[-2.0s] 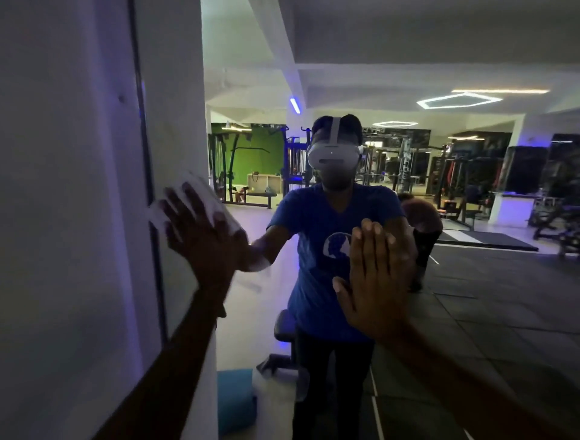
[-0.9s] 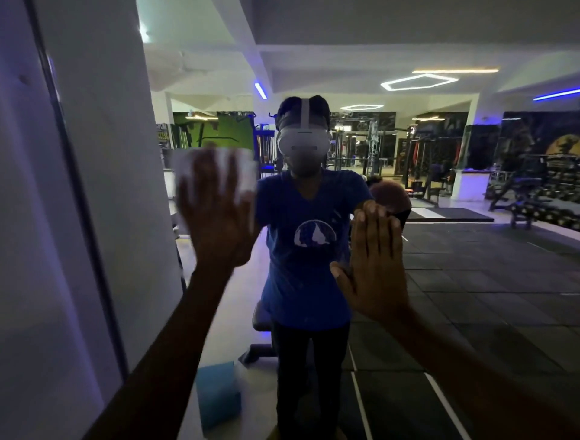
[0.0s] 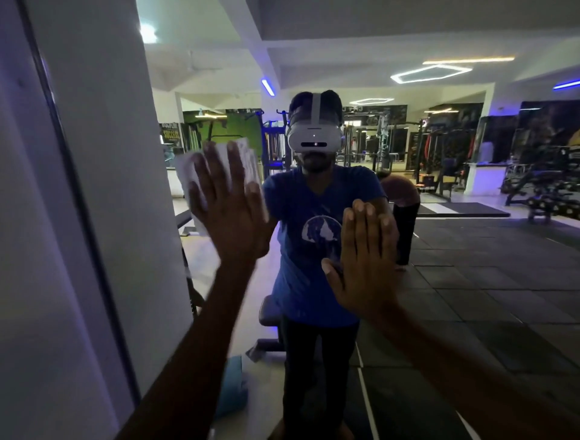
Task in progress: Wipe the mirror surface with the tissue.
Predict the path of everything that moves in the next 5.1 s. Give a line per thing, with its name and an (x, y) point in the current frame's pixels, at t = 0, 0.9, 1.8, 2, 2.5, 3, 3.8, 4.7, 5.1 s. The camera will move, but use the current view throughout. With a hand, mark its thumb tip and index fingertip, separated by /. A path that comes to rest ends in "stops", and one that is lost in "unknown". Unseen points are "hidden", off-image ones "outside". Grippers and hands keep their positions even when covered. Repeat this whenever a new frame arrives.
folded white tissue: (220, 184) (274, 259) (188, 268) (180, 259) (159, 245) (220, 250) (173, 243) (223, 287) (221, 273)
left hand: (245, 180)/(220, 144) (297, 272)/(303, 237) (190, 274)/(193, 241) (201, 255)/(173, 230) (177, 242)/(153, 226) (239, 248)/(224, 214) (187, 244)/(172, 212) (249, 295)/(230, 263) (252, 280)/(230, 246)
right hand: (328, 251)/(355, 209) (328, 255)/(353, 215) (265, 293)/(291, 255) (264, 294)/(289, 256) (270, 295)/(289, 256) (268, 297)/(286, 256) (269, 297)/(289, 258) (275, 293)/(291, 249) (272, 293)/(289, 249)

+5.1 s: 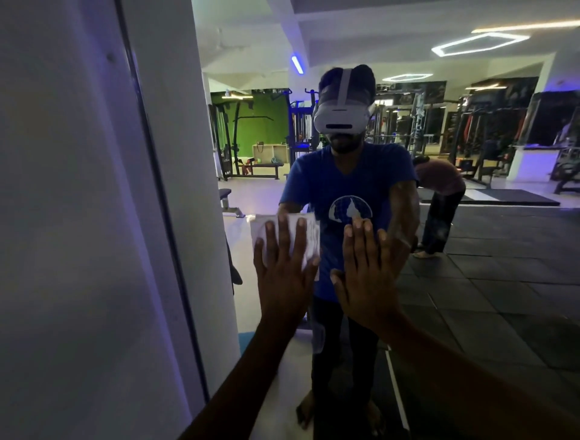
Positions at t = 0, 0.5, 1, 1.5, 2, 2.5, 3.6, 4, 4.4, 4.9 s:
folded white tissue: (285, 245) (243, 231) (206, 274) (237, 281) (219, 256) (286, 271) (294, 225) (258, 214) (252, 200) (246, 210)
left hand: (314, 254)/(294, 220) (262, 228)/(237, 200) (224, 269)/(191, 254) (258, 289)/(238, 261) (236, 248)/(204, 237) (301, 276)/(289, 244) (311, 236)/(314, 200) (272, 217)/(248, 187) (267, 196)/(250, 171) (265, 206)/(239, 184)
right hand: (331, 267)/(351, 225) (318, 260)/(334, 222) (282, 268)/(302, 229) (337, 298)/(354, 260) (332, 298)/(356, 262) (331, 298)/(355, 262) (337, 250)/(363, 213) stops

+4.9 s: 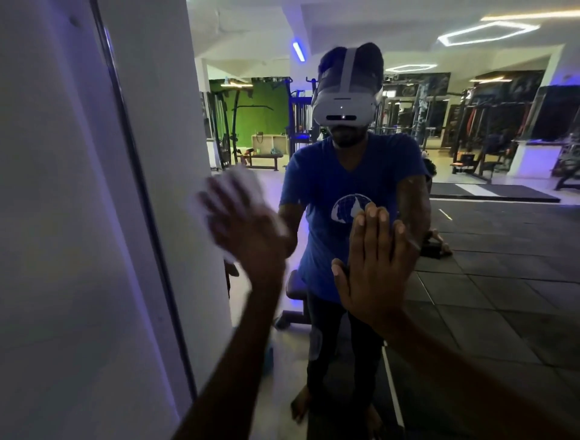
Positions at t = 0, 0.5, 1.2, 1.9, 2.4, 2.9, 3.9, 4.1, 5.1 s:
folded white tissue: (236, 206) (294, 290) (205, 318) (304, 346) (309, 341) (293, 376) (278, 357) (204, 333) (268, 356)
left hand: (257, 201)/(228, 175) (319, 301)/(311, 268) (213, 315)/(188, 305) (318, 364)/(307, 336) (330, 355)/(317, 327) (314, 381)/(299, 355) (282, 352)/(244, 353) (204, 328)/(186, 331) (283, 354)/(251, 353)
right hand: (339, 252)/(365, 213) (327, 325)/(347, 283) (330, 367)/(345, 326) (337, 374)/(356, 333) (333, 374)/(357, 335) (335, 375)/(356, 336) (330, 384)/(351, 347) (328, 396)/(346, 352) (343, 390)/(360, 345)

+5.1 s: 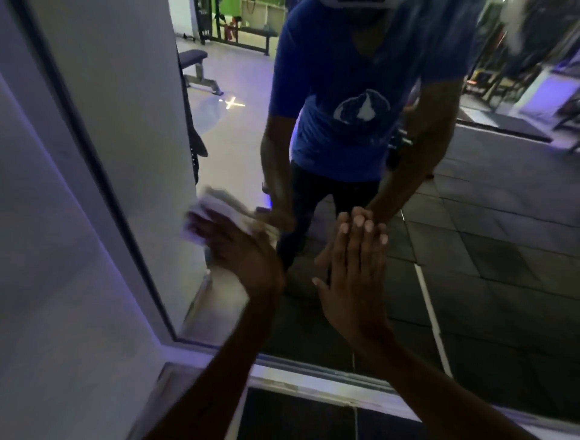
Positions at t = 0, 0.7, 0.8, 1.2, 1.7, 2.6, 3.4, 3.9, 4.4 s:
folded white tissue: (228, 222) (357, 257) (293, 232) (319, 256) (317, 236) (420, 168) (508, 41) outside outside
left hand: (248, 221)/(205, 217) (366, 266)/(355, 235) (318, 240)/(276, 222) (333, 268)/(320, 237) (333, 243)/(307, 216) (434, 200)/(448, 138) (522, 91)/outside outside outside
right hand: (316, 271)/(350, 221) (412, 285)/(475, 241) (411, 287)/(473, 242) (400, 293)/(465, 244) (457, 314)/(515, 261) (503, 258)/outside outside outside outside

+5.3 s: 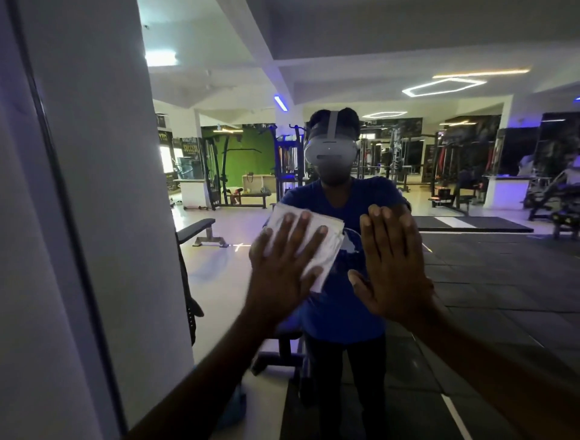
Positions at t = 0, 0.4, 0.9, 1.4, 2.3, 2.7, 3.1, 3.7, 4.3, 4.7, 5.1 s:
folded white tissue: (302, 245) (229, 192) (295, 214) (261, 186) (237, 90) (309, 71) (381, 80) (379, 105) (521, 132) (545, 127) (533, 184)
left hand: (318, 262)/(317, 224) (264, 176)/(226, 157) (319, 218)/(299, 183) (282, 176)/(247, 157) (265, 79)/(226, 50) (338, 69)/(300, 26) (410, 86)/(407, 36) (421, 113)/(395, 74) (535, 148)/(558, 100) (554, 137)/(570, 86) (549, 204)/(563, 161)
right hand: (352, 263)/(372, 215) (360, 262)/(381, 214) (416, 275)/(434, 229) (421, 252)/(441, 205) (407, 171)/(433, 110) (485, 174)/(529, 109) (501, 172)/(553, 105) (518, 181)/outside (545, 189)/outside (578, 192)/outside (567, 204)/outside

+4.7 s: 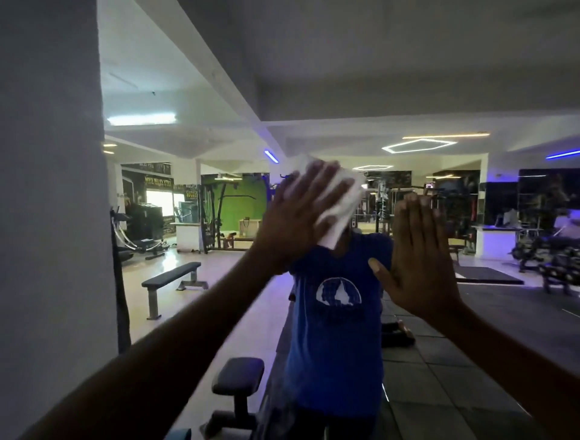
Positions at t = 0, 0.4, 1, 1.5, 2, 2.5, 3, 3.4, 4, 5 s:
folded white tissue: (322, 200) (323, 244) (152, 265) (133, 249) (133, 264) (168, 305) (212, 334) (200, 334) (118, 316) (260, 357)
left hand: (328, 207)/(334, 170) (336, 262)/(344, 226) (168, 268)/(150, 240) (157, 248)/(131, 227) (156, 271)/(142, 241) (196, 312)/(180, 281) (229, 345)/(225, 310) (222, 342)/(213, 307) (125, 312)/(108, 294) (280, 375)/(276, 332)
right hand: (372, 251)/(407, 204) (368, 262)/(400, 214) (299, 302)/(317, 257) (258, 307)/(269, 264) (232, 293)/(247, 251) (262, 361)/(275, 320) (254, 367)/(277, 326) (255, 369)/(276, 328) (257, 369)/(278, 330) (300, 393)/(319, 351)

